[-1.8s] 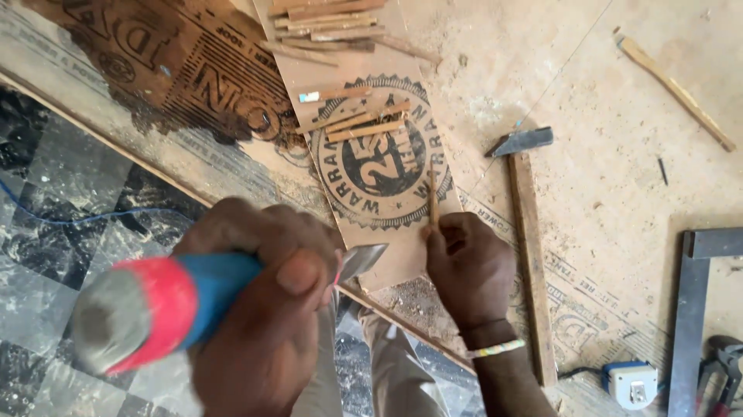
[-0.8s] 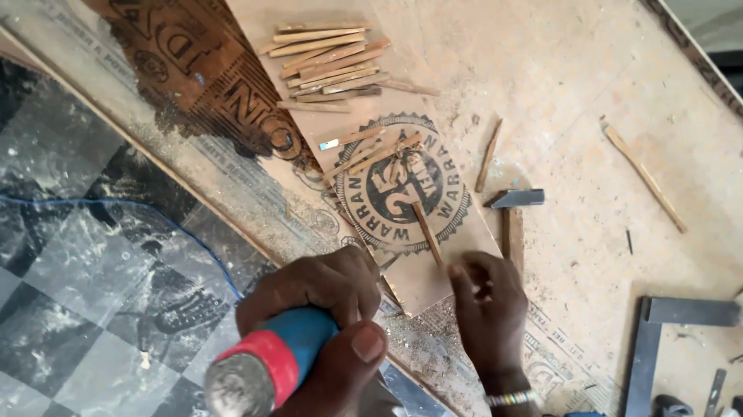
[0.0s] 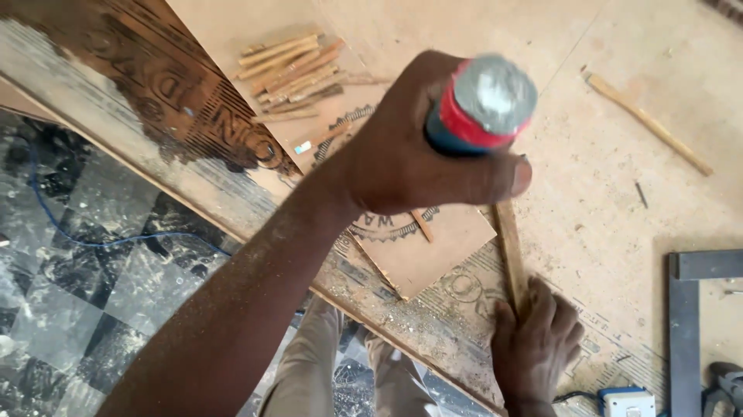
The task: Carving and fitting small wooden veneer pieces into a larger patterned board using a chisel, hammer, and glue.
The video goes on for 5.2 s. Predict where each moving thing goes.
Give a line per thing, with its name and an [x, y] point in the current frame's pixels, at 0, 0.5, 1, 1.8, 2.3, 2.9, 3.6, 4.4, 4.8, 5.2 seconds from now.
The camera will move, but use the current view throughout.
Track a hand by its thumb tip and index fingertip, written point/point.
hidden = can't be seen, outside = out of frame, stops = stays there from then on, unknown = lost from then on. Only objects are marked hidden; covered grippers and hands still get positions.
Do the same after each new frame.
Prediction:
chisel with blue and red handle: [467, 122] [377, 85] [475, 99] [478, 99] [482, 94] [434, 164] [418, 184] [425, 152] [435, 138] [440, 87]
wooden-handled hammer: [511, 255] [458, 233] [406, 318] [399, 341] [397, 339] [411, 356] [368, 300] [380, 257] [422, 301] hidden
left hand: [510, 180]/[482, 154] [488, 87]/[430, 112] [514, 134]/[491, 132] [504, 126]/[484, 125] [508, 121]/[484, 120] [463, 190]/[448, 180] [450, 204]/[449, 190] [448, 182]/[449, 170] [455, 163]/[442, 156] [466, 114]/[457, 106]
right hand: [485, 308]/[524, 287] [424, 309]/[442, 314] [356, 363]/[354, 377] [325, 375]/[314, 395] [322, 373]/[313, 392] [350, 360]/[333, 380] [308, 344]/[305, 349] [315, 350]/[320, 347] [338, 375]/[307, 367] unknown

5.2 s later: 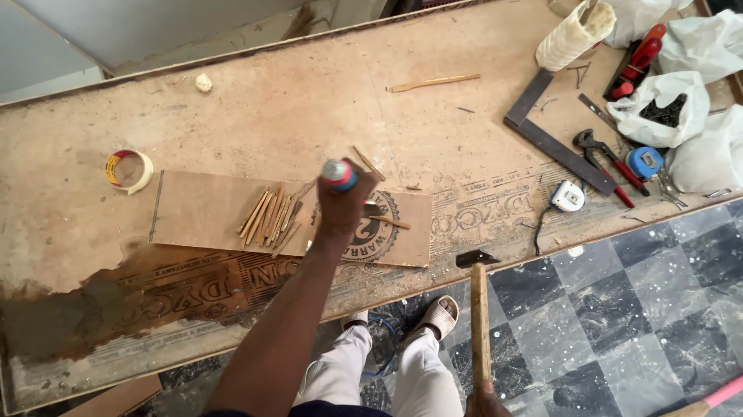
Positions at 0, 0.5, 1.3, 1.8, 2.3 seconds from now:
chisel with blue and red handle: [346, 183] [372, 181] [388, 187] [385, 192] [386, 203]
wooden-handled hammer: hidden hidden [478, 323] [471, 262] [436, 266]
left hand: [371, 176]/[363, 179] [396, 184]/[389, 189] [410, 190]/[402, 192] [410, 196]/[403, 197] [411, 202]/[411, 190]

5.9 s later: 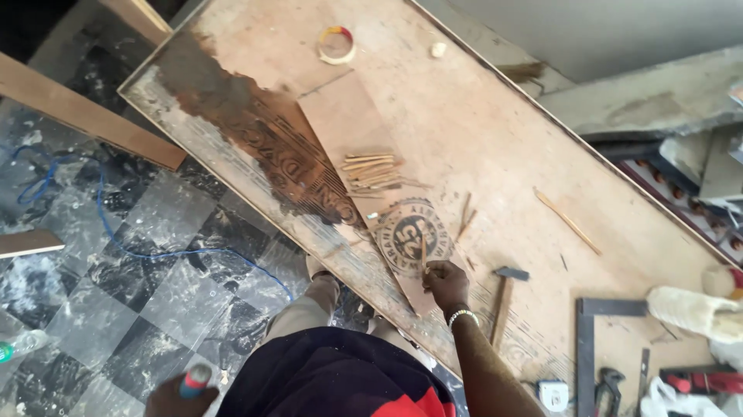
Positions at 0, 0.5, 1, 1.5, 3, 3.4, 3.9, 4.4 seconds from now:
chisel with blue and red handle: [193, 385] [231, 377] [315, 290] [393, 193] [462, 182] stops
wooden-handled hammer: [503, 310] [503, 310] [486, 307] [477, 296] [477, 296] [485, 277] [479, 273] [467, 294]
thin wooden stick: [424, 250] [458, 217] stops
left hand: [213, 400]/[198, 382] [264, 371]/[252, 373] [351, 292]/[339, 291] [418, 206]/[406, 205] [478, 192]/[475, 188] [479, 199]/[476, 193] [485, 194]/[474, 192] [479, 196]/[474, 194]
right hand: [429, 274]/[430, 267] [462, 301]/[467, 297] [470, 339]/[470, 335] [409, 291]/[413, 291] [429, 227]/[434, 224] [463, 264]/[485, 264] [474, 292]/[461, 302] [465, 326]/[465, 326]

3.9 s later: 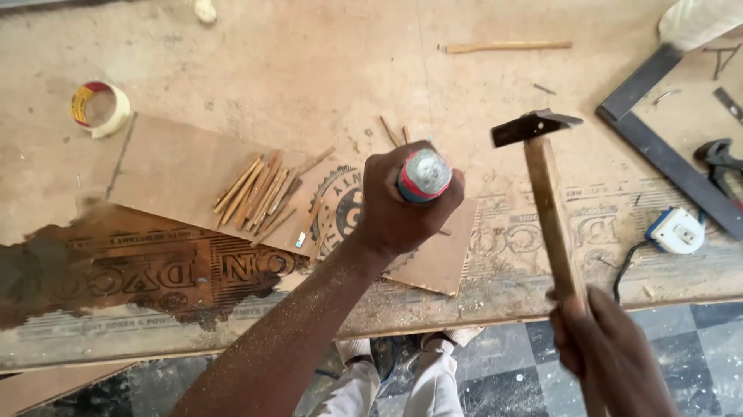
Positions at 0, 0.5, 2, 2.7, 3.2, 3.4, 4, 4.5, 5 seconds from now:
chisel with blue and red handle: [419, 182] [416, 180] [387, 178] [360, 169] [427, 146] [439, 166] [439, 168] [437, 160] [427, 138]
wooden-handled hammer: [557, 232] [564, 278] [503, 304] [467, 305] [468, 302] stops
left hand: [461, 172]/[442, 181] [458, 178]/[448, 181] [441, 180]/[420, 192] [427, 203]/[395, 206] [483, 159]/[458, 167] [494, 177]/[466, 189] [485, 176]/[462, 185] [483, 164]/[466, 175] [477, 151]/[464, 161]
right hand: [573, 299]/[563, 317] [604, 399]/[601, 369] [540, 378]/[539, 376] [484, 362]/[491, 373] [485, 361]/[494, 368] [483, 357]/[494, 361] stops

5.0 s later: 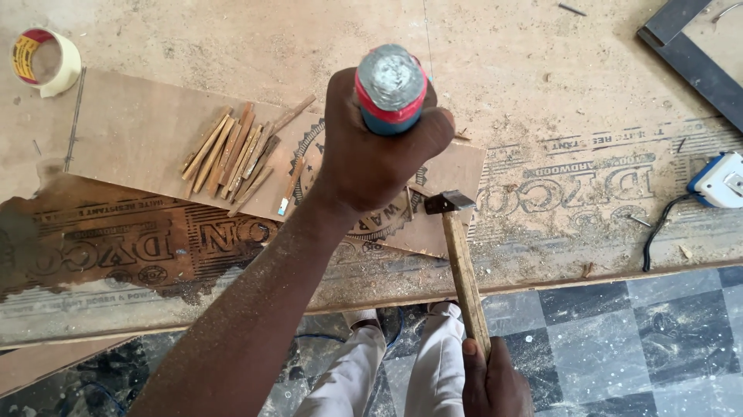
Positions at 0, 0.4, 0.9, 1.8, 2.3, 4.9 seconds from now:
chisel with blue and red handle: [390, 107] [396, 138] [386, 150] [389, 172] hidden [246, 342]
wooden-handled hammer: [464, 281] [475, 280] [560, 192] [505, 235] [500, 305] [547, 240]
thin wooden stick: [418, 190] [418, 190] [418, 190] [418, 190] hidden [306, 116]
left hand: [449, 120]/[435, 132] [453, 139]/[438, 150] [432, 150]/[415, 160] [436, 169]/[424, 166] [435, 162]/[425, 174] [263, 335]/[251, 341]
right hand: [471, 340]/[480, 343] [489, 343]/[488, 353] [631, 356]/[636, 345] [595, 370]/[618, 353] [579, 389]/[602, 367] [406, 104]/[428, 74]

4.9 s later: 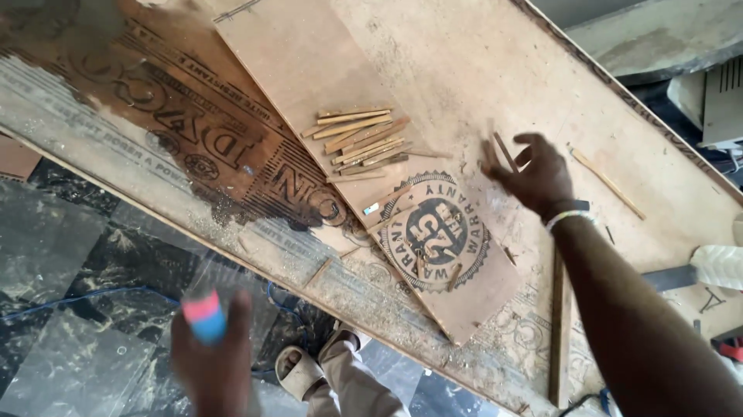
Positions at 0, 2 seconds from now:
wooden-handled hammer: [561, 313] [606, 186]
left hand: [243, 318]/[207, 320] [219, 240]/[188, 246]
right hand: [497, 172]/[515, 161] [605, 242]/[618, 227]

